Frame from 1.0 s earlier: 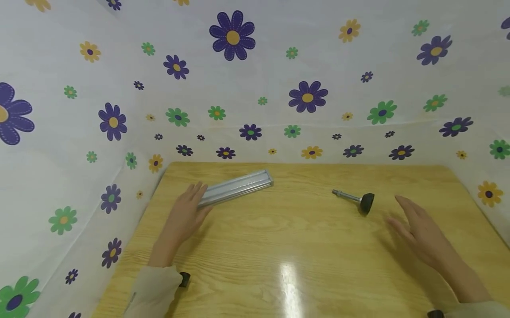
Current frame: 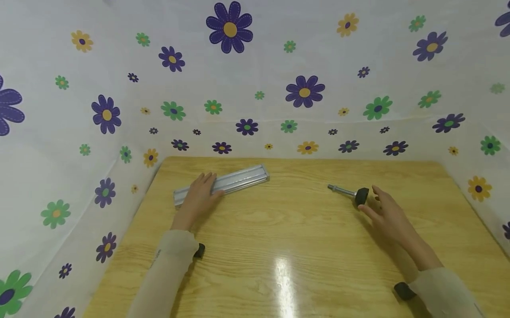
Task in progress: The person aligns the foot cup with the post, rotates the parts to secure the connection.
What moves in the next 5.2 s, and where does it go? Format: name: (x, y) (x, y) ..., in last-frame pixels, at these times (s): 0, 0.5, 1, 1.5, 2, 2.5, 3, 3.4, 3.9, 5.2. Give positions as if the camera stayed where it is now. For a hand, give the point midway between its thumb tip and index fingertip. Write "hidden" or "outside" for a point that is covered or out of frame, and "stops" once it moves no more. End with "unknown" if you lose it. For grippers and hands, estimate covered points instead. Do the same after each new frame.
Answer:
silver aluminum post: (222, 185) (222, 184) (222, 184) (227, 189) (235, 196) (240, 204) (240, 208) stops
black foot cup with threaded stem: (352, 194) (352, 194) (352, 194) (352, 195) (349, 199) (350, 202) (350, 204) (350, 203) (350, 204) (344, 212)
left hand: (223, 182) (224, 182) (224, 182) (229, 187) (236, 194) (242, 202) (241, 206) (242, 208) (242, 211) (240, 203)
right hand: (364, 194) (359, 194) (360, 194) (358, 196) (355, 202) (356, 205) (355, 206) (356, 206) (357, 206) (353, 213)

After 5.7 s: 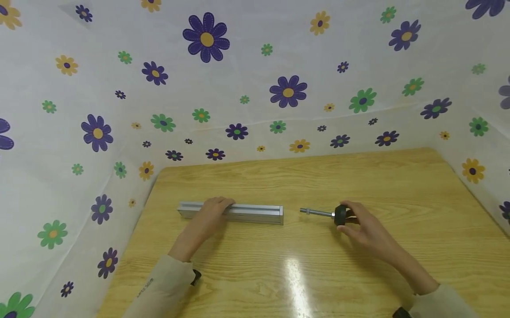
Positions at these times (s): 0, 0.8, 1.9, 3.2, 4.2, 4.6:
black foot cup with threaded stem: (328, 214) (314, 218) (309, 217) (308, 217) (305, 216) (305, 215)
right hand: (337, 213) (323, 217) (318, 217) (318, 213) (316, 208) (313, 214)

